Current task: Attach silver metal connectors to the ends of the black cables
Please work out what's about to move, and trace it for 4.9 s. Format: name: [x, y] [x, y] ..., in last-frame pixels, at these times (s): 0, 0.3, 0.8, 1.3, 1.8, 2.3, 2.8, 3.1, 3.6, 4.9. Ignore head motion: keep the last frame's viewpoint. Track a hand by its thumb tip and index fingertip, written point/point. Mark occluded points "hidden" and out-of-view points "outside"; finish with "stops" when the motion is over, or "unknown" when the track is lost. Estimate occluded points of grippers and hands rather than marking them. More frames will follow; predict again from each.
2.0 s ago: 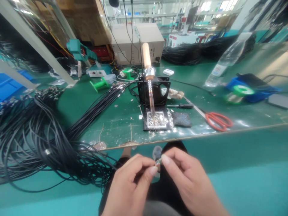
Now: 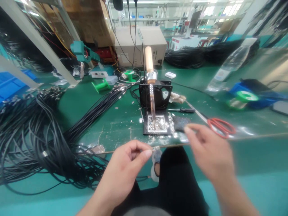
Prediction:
dark grey square pad: [181, 124] [182, 123] [181, 121] [164, 141] [154, 138] [155, 143] [155, 142] [171, 139] [188, 128] [188, 128]
black cable with silver connector: [152, 151] [154, 153] [153, 153] [150, 148] [149, 151] [154, 162] [152, 158] [150, 154] [152, 145] [156, 136]
left hand: [153, 149]/[153, 154] [153, 150]/[154, 155] [152, 152]/[153, 156] [150, 148]/[149, 156] [145, 151]/[146, 159] [149, 164]/[150, 169] [147, 159]/[148, 166] [149, 154]/[148, 160] [153, 142]/[151, 148] [156, 135]/[151, 142]
right hand: [184, 129]/[183, 132] [181, 123]/[189, 125] [185, 121]/[190, 122] [170, 137]/[168, 133] [160, 137]/[160, 135] [160, 144]/[157, 140] [160, 143]/[160, 140] [177, 136]/[177, 134] [198, 132]/[200, 134] [165, 141]/[165, 146]

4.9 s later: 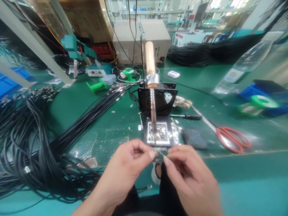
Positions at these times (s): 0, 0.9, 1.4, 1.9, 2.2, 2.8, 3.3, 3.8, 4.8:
black cable with silver connector: [158, 152] [158, 159] [159, 163] [160, 168] [158, 161] [158, 152] [157, 148] stops
left hand: [158, 150]/[152, 158] [159, 162]/[157, 171] unknown

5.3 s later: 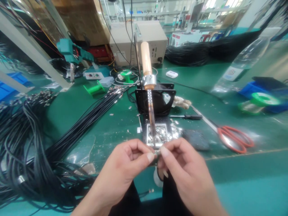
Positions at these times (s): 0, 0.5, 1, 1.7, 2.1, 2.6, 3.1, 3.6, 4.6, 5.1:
left hand: [157, 152]/[151, 159] [157, 150]/[154, 153] [158, 153]/[153, 155] [157, 153]/[152, 155] [156, 151]/[152, 155] [156, 151]/[152, 154] [154, 149]/[152, 155] [155, 151]/[154, 157] [154, 149]/[153, 155] [153, 148]/[153, 155]
right hand: [163, 148]/[165, 156] [160, 146]/[163, 153] [159, 146]/[162, 153] [159, 146]/[162, 154] [159, 146]/[162, 152] [159, 146]/[162, 152] [157, 146]/[161, 155] [158, 147]/[163, 155] [158, 145]/[162, 152] [159, 144]/[162, 151]

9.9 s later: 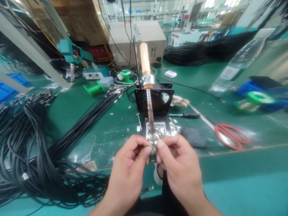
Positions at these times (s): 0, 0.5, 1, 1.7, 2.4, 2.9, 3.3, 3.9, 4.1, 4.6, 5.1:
left hand: [151, 145]/[151, 152] [150, 145]/[151, 151] [150, 147]/[152, 152] [149, 146]/[152, 153] [149, 147]/[152, 153] [147, 149]/[152, 153] [151, 153]/[152, 156] [151, 149]/[152, 155] stops
right hand: [157, 140]/[161, 147] [157, 140]/[161, 147] [157, 141]/[161, 147] [156, 140]/[160, 146] [158, 141]/[160, 146] [157, 141]/[160, 147] [157, 146]/[161, 152] [158, 144]/[161, 151] stops

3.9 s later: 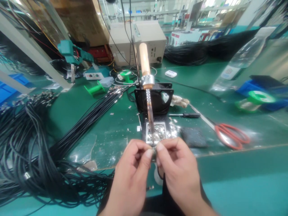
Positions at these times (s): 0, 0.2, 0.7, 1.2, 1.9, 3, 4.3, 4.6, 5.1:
right hand: [157, 143]/[160, 150] [157, 141]/[161, 147] [158, 141]/[160, 145] [158, 141]/[160, 146] [158, 141]/[160, 146] [161, 145]/[163, 151] [161, 153]/[159, 157] stops

